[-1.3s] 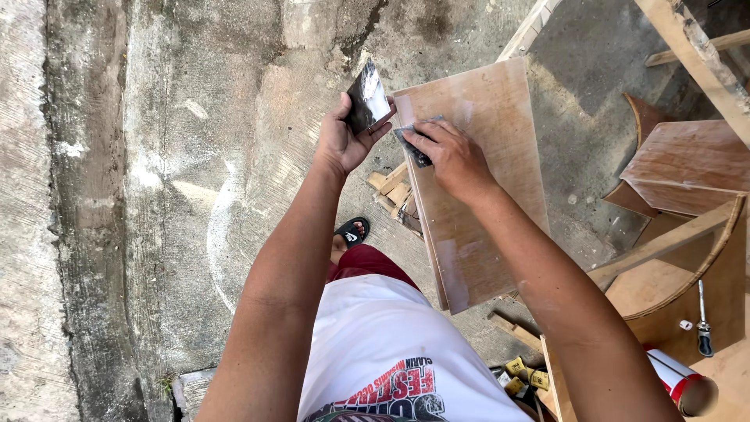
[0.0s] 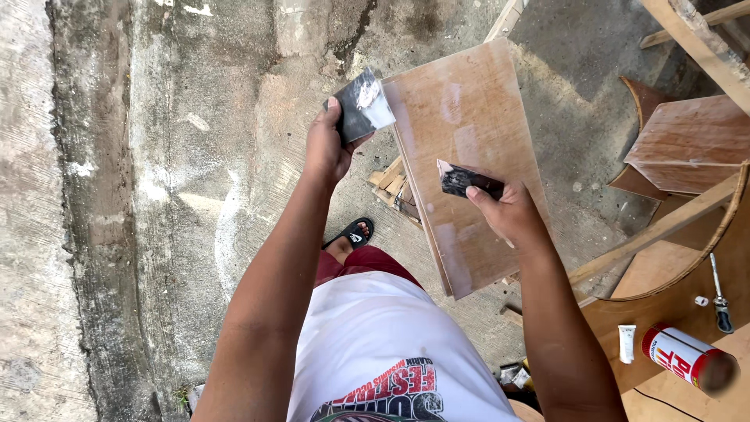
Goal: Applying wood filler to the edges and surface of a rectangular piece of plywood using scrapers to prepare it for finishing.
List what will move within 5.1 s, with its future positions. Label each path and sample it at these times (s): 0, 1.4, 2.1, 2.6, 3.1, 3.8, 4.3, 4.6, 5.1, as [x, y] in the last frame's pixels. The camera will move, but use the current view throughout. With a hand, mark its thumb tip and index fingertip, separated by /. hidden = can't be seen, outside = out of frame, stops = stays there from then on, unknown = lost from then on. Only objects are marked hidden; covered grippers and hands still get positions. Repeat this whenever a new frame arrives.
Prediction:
wide dark metal scraper: [361, 105] [377, 128] [364, 128] [373, 128] [376, 129] [367, 124] [375, 127] [368, 130] [359, 126]
narrower dark metal scraper: [469, 182] [422, 157] [405, 85] [412, 146] [436, 224] [403, 78] [427, 212] [426, 117] [399, 79]
left hand: [333, 98]/[347, 101] [351, 125]/[375, 131] [345, 131]/[366, 121] [350, 126]/[373, 123] [353, 123]/[374, 124] [346, 126]/[365, 117] [352, 127]/[371, 121] [346, 129]/[366, 122] [336, 129]/[358, 119]
right hand: [468, 191]/[462, 173] [444, 168]/[409, 155] [436, 94]/[393, 75] [436, 154]/[403, 142] [455, 240]/[425, 225] [437, 95]/[396, 68] [454, 220]/[418, 199] [448, 133]/[420, 102] [426, 97]/[394, 71]

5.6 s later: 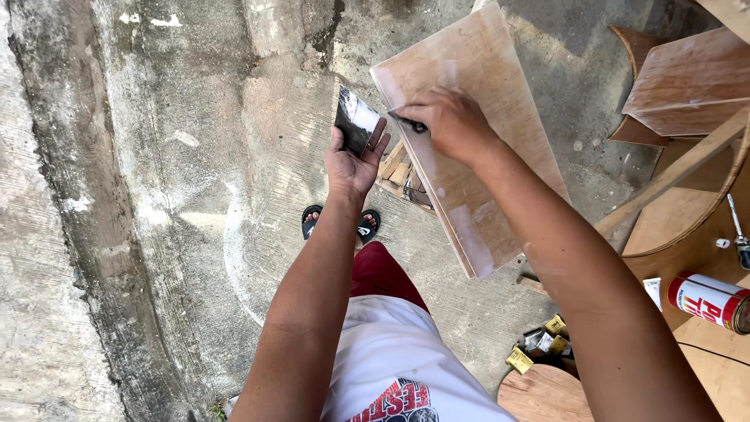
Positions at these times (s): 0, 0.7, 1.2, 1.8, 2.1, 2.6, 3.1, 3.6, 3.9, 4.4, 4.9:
wide dark metal scraper: [356, 121] [357, 161] [424, 219] [445, 218] [475, 237] [549, 268] [649, 297] [671, 325] [667, 325] [650, 325] [624, 307]
narrower dark metal scraper: [408, 121] [525, 240] [460, 269] [543, 264] [553, 278] [565, 292] [668, 371] [718, 349] [688, 345] [678, 340] [639, 360]
left hand: [332, 125]/[356, 115] [335, 149]/[344, 150] [408, 202]/[415, 210] [436, 186]/[433, 206] [479, 203]/[460, 231] [549, 249]/[538, 267] [642, 280]/[626, 294] [674, 301]/[654, 320] [670, 307]/[652, 319] [653, 306]/[636, 321] [624, 283]/[605, 302]
right hand: [431, 114]/[403, 120] [525, 250]/[519, 231] [470, 285]/[446, 269] [541, 268]/[546, 253] [554, 276]/[547, 260] [570, 294]/[570, 282] [678, 361]/[674, 359] [723, 349]/[732, 345] [695, 341]/[701, 337] [684, 334]/[692, 333] [648, 364]/[651, 359]

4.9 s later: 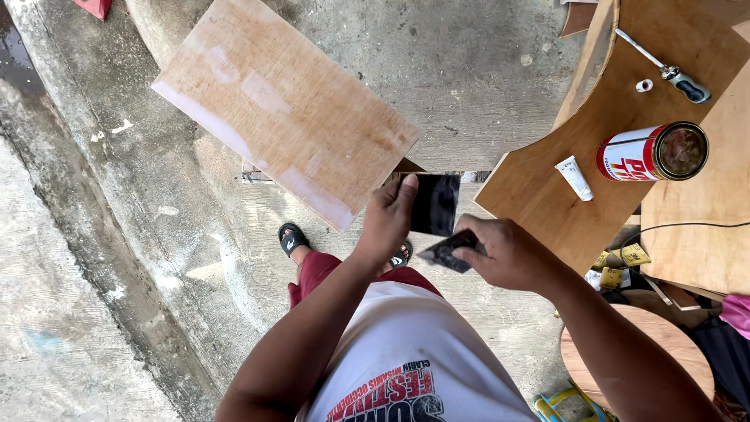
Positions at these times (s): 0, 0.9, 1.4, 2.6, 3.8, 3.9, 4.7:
wide dark metal scraper: [429, 203] [398, 179] [319, 143] [359, 147] [336, 139] [336, 138] [336, 126]
narrower dark metal scraper: [450, 251] [475, 198] [363, 130] [253, 3] [339, 59] [348, 65] [345, 98]
left hand: [411, 178]/[412, 206] [378, 161]/[384, 168] [295, 126]/[310, 138] [347, 126]/[331, 112] [329, 115]/[320, 106] [329, 114]/[321, 107] [314, 113]/[322, 120]
right hand: [463, 252]/[461, 245] [488, 211]/[470, 192] [394, 137]/[349, 132] outside/[251, 12] [356, 67]/[332, 73] [364, 75]/[340, 80] [377, 89]/[344, 99]

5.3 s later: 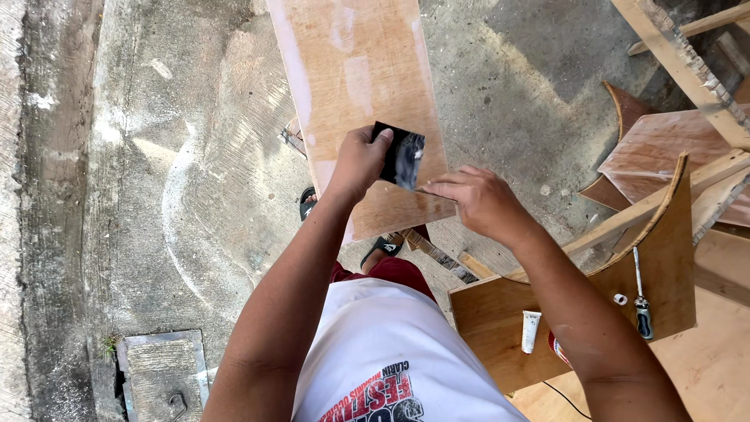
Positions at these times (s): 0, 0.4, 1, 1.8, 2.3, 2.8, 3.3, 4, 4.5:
wide dark metal scraper: [398, 156] [402, 180] [400, 178] [399, 181] [400, 178] [400, 180] [409, 184] [400, 199] [407, 211]
narrower dark metal scraper: [431, 192] [437, 81] [452, 85] [454, 114] [416, 33] [454, 116] [461, 186] [461, 169] [430, 120]
left hand: [385, 131]/[387, 139] [400, 162]/[398, 169] [397, 159]/[395, 165] [398, 158]/[396, 165] [396, 159]/[392, 171] [398, 158]/[396, 161] [403, 160]/[406, 166] [395, 177]/[395, 178] [405, 192]/[402, 198]
right hand: [456, 187]/[426, 188] [474, 86]/[434, 82] [460, 104]/[429, 95] [457, 130]/[438, 126] [455, 46]/[413, 28] [454, 138]/[434, 125] [494, 200]/[462, 186] [488, 180]/[463, 170] [469, 122]/[427, 117]

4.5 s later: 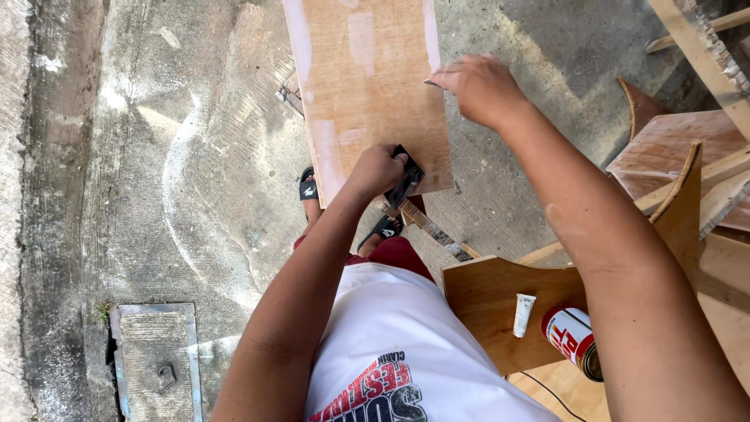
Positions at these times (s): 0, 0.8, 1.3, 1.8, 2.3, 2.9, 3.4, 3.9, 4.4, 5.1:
narrower dark metal scraper: [434, 82] [421, 62] [465, 159] [420, 42] [447, 119] [464, 149] [436, 42] [434, 84] [468, 200] [493, 171]
right hand: [473, 86]/[431, 80] [437, 67]/[421, 59] [467, 178]/[451, 164] [453, 56]/[417, 37] [456, 139]/[436, 130] [456, 174]/[440, 157] [480, 68]/[439, 33] [446, 101]/[423, 87] [465, 233]/[450, 202] [502, 202]/[489, 165]

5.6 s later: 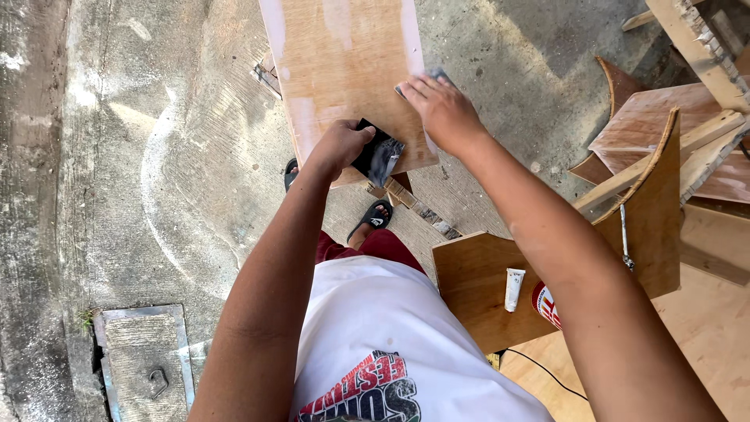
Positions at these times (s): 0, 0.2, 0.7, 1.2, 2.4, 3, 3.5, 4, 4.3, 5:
narrower dark metal scraper: [424, 82] [452, 148] [451, 106] [461, 101] [446, 97] [432, 46] [415, 49] [436, 211] [449, 117] [422, 58]
right hand: [442, 103]/[402, 84] [452, 173]/[431, 153] [465, 139]/[455, 97] [487, 144]/[466, 92] [469, 134]/[452, 93] [470, 90]/[438, 32] [433, 77]/[394, 49] [460, 227]/[430, 198] [479, 152]/[454, 113] [416, 77]/[401, 60]

